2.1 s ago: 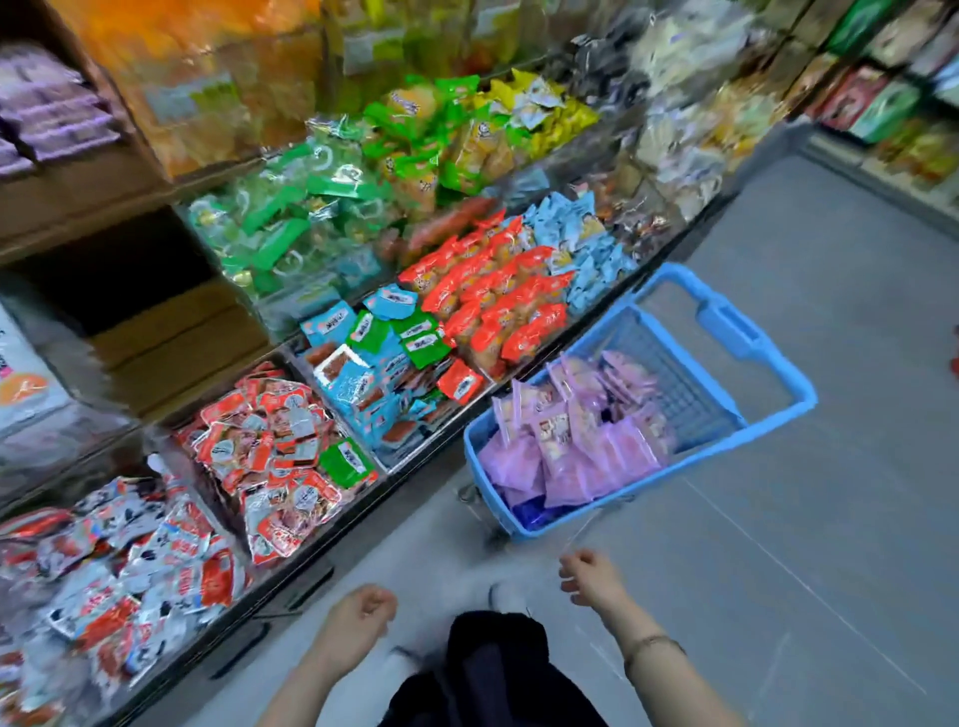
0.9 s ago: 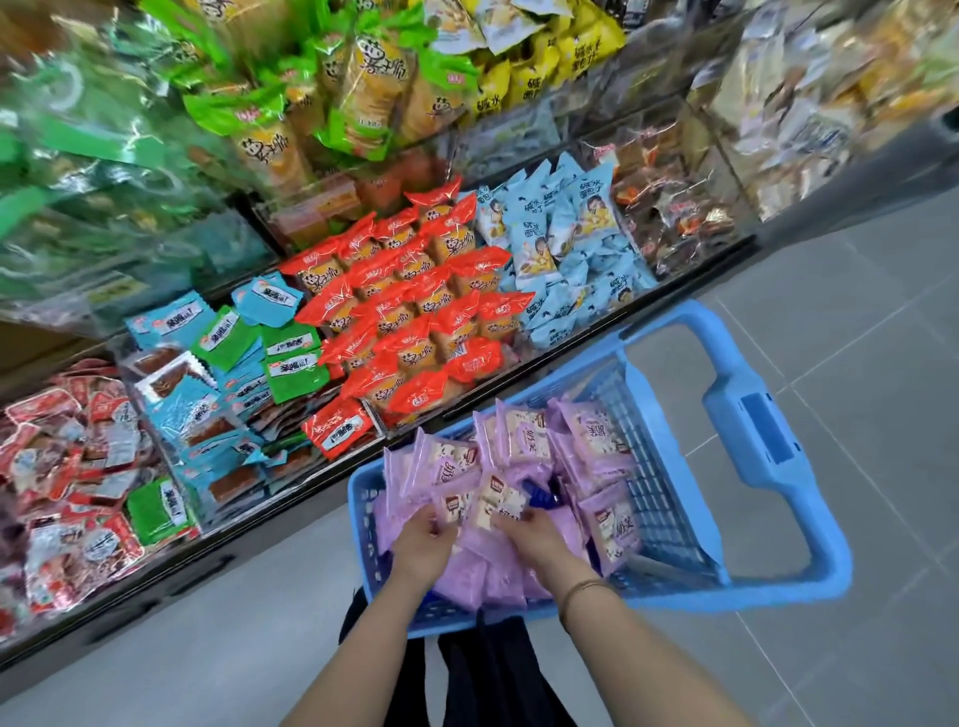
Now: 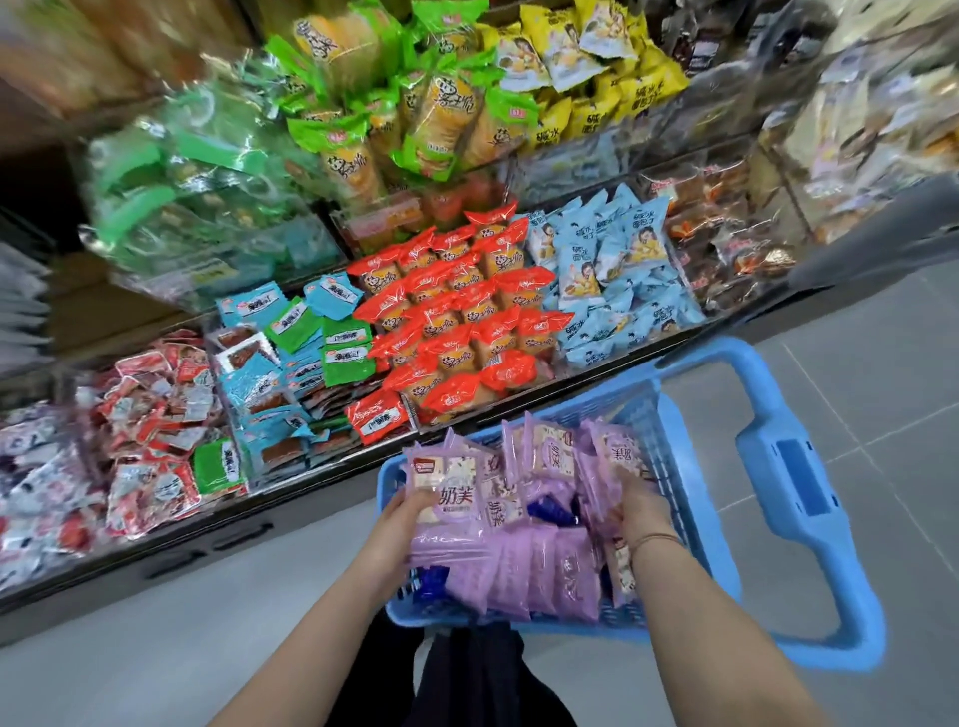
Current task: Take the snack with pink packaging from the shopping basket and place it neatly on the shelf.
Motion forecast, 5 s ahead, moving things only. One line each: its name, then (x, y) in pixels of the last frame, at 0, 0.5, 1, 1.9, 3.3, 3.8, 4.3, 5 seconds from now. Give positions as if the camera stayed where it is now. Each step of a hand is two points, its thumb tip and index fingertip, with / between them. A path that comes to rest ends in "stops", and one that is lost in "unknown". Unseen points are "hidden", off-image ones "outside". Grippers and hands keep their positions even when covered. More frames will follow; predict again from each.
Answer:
pink snack packet: (444, 507) (454, 488) (479, 498) (435, 553) (363, 557) (79, 631) outside outside
pink snack packet: (614, 454) (612, 496) (535, 537) (438, 538) (368, 542) (87, 612) outside outside
pink snack packet: (620, 567) (620, 567) (620, 556) (620, 538) (564, 559) (459, 539) (249, 511) outside
pink snack packet: (445, 492) (455, 476) (481, 488) hidden hidden hidden hidden hidden
left hand: (441, 493)/(435, 488) (451, 479)/(442, 475) (505, 493)/(481, 480) (441, 552)/(429, 529) (357, 559)/(355, 539) (24, 651)/(104, 592) outside outside
right hand: (617, 468)/(614, 489) (629, 530)/(635, 518) (567, 506)/(563, 495) (600, 562)/(650, 536) (571, 582)/(589, 569) (468, 567)/(474, 553) (277, 525)/(264, 523) outside

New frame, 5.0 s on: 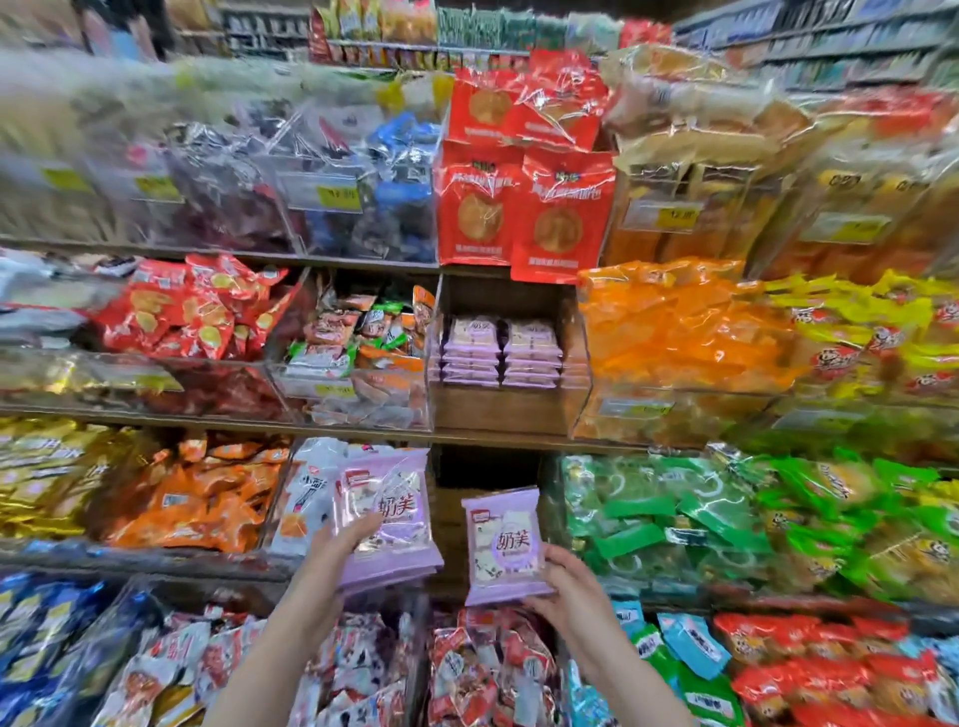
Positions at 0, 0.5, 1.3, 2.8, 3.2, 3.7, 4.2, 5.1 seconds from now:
pink snack packet: (384, 519) (353, 326) (367, 318) (394, 332) (403, 333) (399, 338) (394, 330) (526, 327)
pink snack packet: (385, 505) (352, 311) (364, 301) (526, 322) (516, 312) hidden hidden hidden
pink snack packet: (503, 546) (500, 390) (471, 321) (460, 310) (460, 310) hidden hidden hidden
pink snack packet: hidden hidden hidden (401, 333) (416, 333) (493, 314) (474, 312) (476, 314)
left hand: (384, 521)/(364, 499) (350, 320)/(343, 306) (360, 313)/(352, 302) (400, 322)/(384, 319) (368, 297)/(370, 308) (387, 323)/(373, 333) (384, 318)/(374, 328) (434, 375)/(412, 386)
right hand: (531, 567)/(526, 556) (524, 403)/(514, 403) (486, 316)/(506, 311) (533, 344)/(534, 350) (417, 332)/(426, 334) (509, 316)/(509, 316) (487, 303)/(507, 297) (524, 337)/(526, 338)

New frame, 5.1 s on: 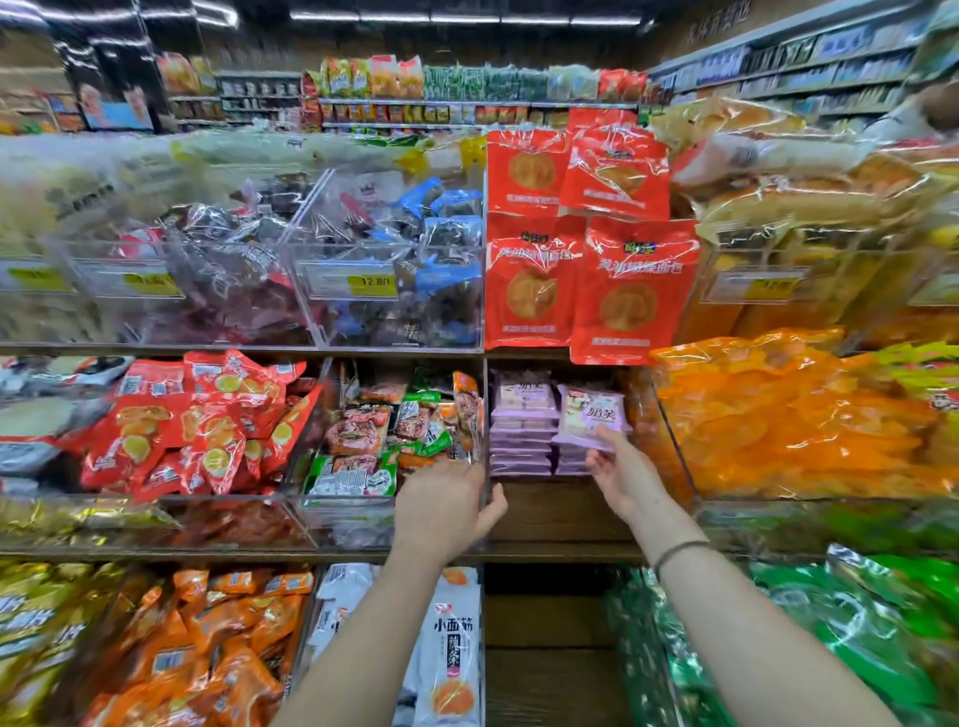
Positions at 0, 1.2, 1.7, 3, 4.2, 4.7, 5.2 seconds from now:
left hand: (495, 492)/(469, 508) (500, 477)/(463, 472) outside outside outside outside outside
right hand: (590, 429)/(590, 427) (570, 465)/(571, 487) outside unknown

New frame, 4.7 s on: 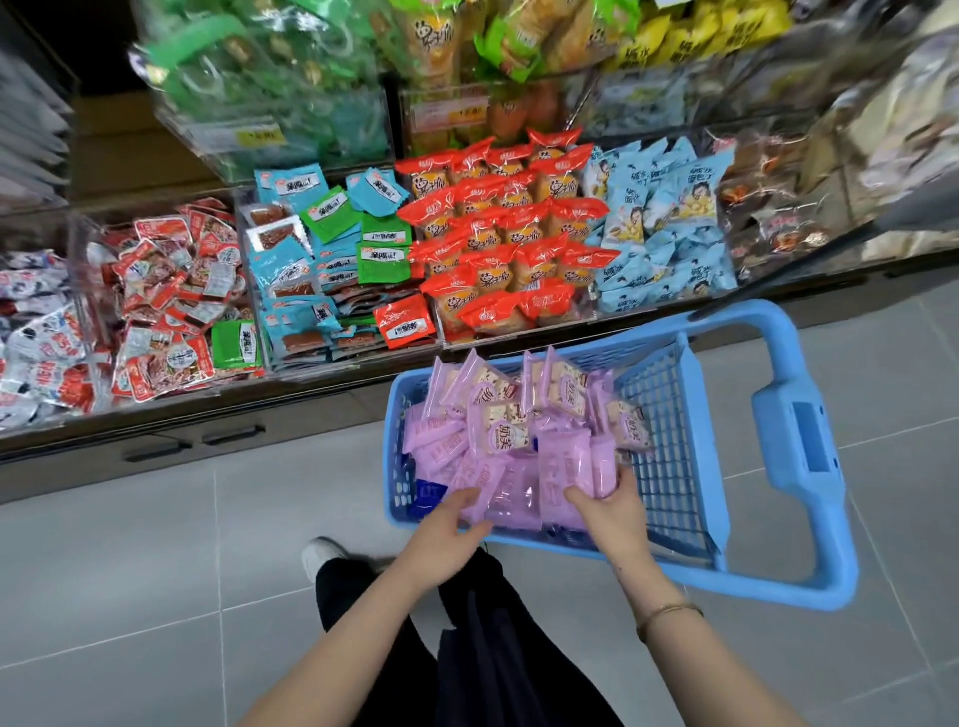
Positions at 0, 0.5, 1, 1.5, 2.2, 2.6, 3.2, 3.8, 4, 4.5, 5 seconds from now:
pink snack packet: hidden hidden hidden hidden (551, 479) (528, 486) (450, 425) (42, 438) (0, 415) (60, 171) outside
pink snack packet: (566, 472) (496, 438) (516, 450) (543, 455) (434, 492) (347, 535) (304, 479) outside outside outside outside
pink snack packet: (477, 483) (449, 465) (445, 468) (449, 466) (435, 510) (351, 554) (324, 492) outside outside outside outside
left hand: (488, 524)/(479, 490) (475, 449)/(474, 421) (428, 441)/(457, 440) (398, 431)/(461, 438) (450, 520)/(430, 492) (358, 554)/(350, 534) (325, 491)/(306, 481) outside outside outside outside
right hand: (565, 491)/(598, 465) (483, 486)/(499, 440) (505, 466)/(514, 427) (528, 458)/(535, 441) (531, 482)/(522, 486) (511, 503)/(514, 502) (458, 457)/(471, 448) (78, 454)/(112, 368) (11, 437)/(46, 415) (110, 190)/(95, 212) outside

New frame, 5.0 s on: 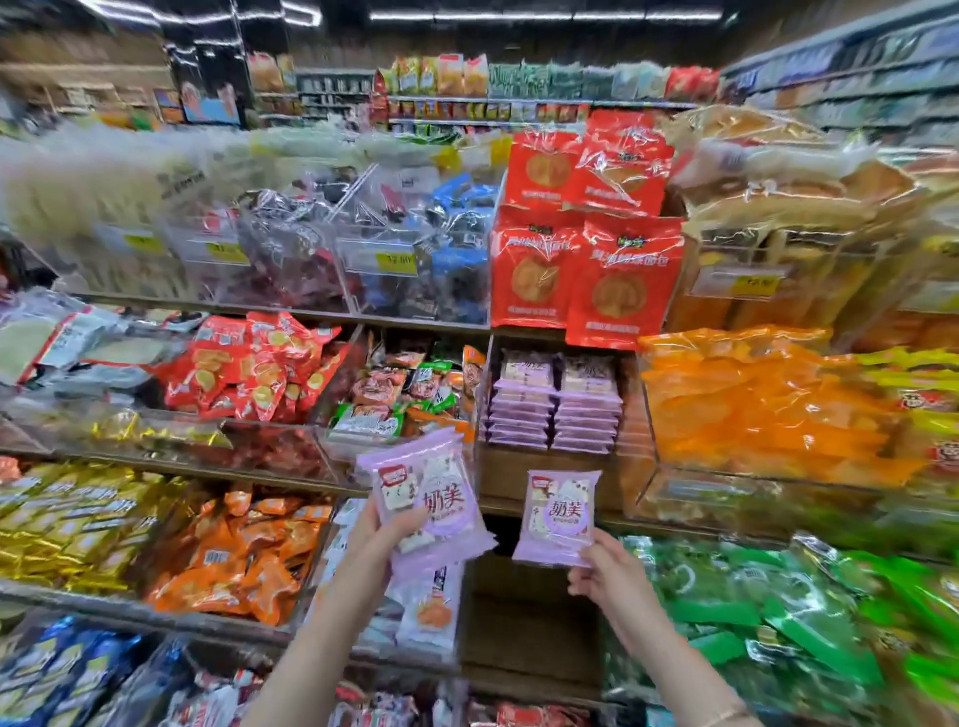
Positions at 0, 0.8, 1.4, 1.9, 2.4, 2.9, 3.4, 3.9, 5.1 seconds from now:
pink snack packet: (559, 517) (525, 368) (508, 358) (508, 358) (508, 358) (508, 358) hidden hidden hidden
pink snack packet: (424, 492) (436, 377) (441, 378) (568, 383) (586, 368) (580, 362) (580, 362) hidden hidden
pink snack packet: (430, 510) (438, 389) (438, 390) (445, 396) (442, 395) (445, 397) (445, 403) (446, 401) (588, 377)
pink snack packet: hidden hidden hidden (450, 390) (447, 387) (456, 393) (530, 382) (525, 357) (527, 355)
left hand: (429, 523)/(419, 481) (441, 394)/(446, 381) (446, 377)/(445, 379) (458, 390)/(441, 377) (458, 392)/(436, 379) (450, 372)/(429, 375) (437, 377)/(432, 378) (428, 369)/(428, 375) (481, 451)/(458, 452)
right hand: (578, 551)/(564, 529) (541, 370)/(554, 367) (464, 401)/(469, 400) (579, 406)/(579, 408) (602, 390)/(609, 393) (459, 403)/(479, 401) (539, 391)/(549, 398) (550, 359)/(554, 358) (599, 380)/(600, 381)

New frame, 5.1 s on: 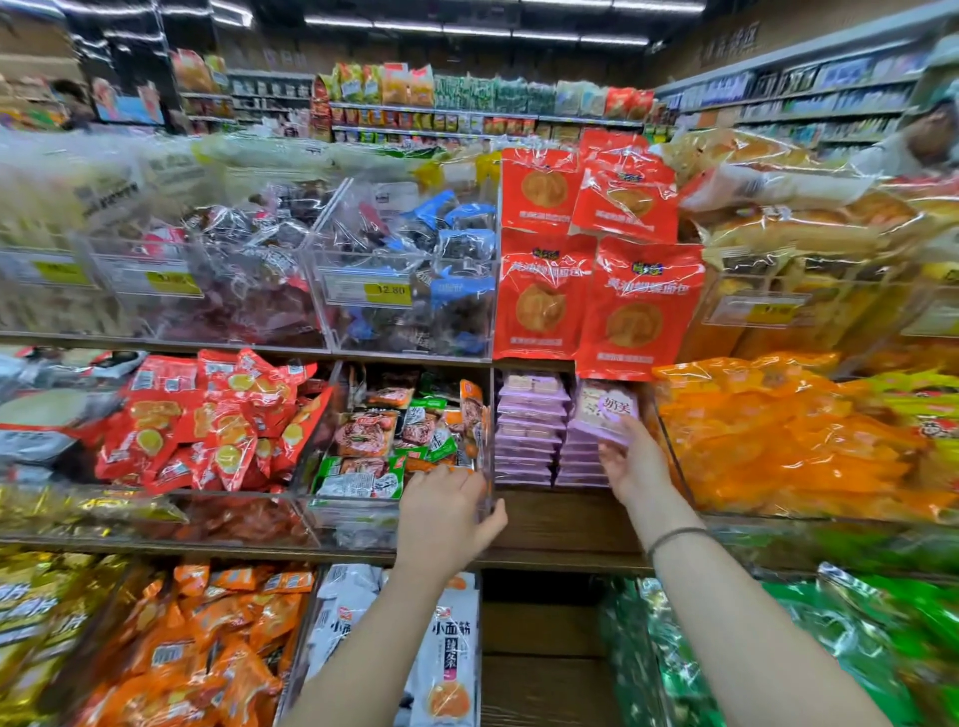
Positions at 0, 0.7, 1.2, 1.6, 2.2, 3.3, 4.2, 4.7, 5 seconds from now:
left hand: (496, 505)/(471, 509) (494, 502)/(472, 505) (502, 504)/(470, 478) outside outside outside outside outside outside
right hand: (614, 415)/(612, 414) (586, 422)/(585, 420) (595, 445)/(599, 433) outside unknown

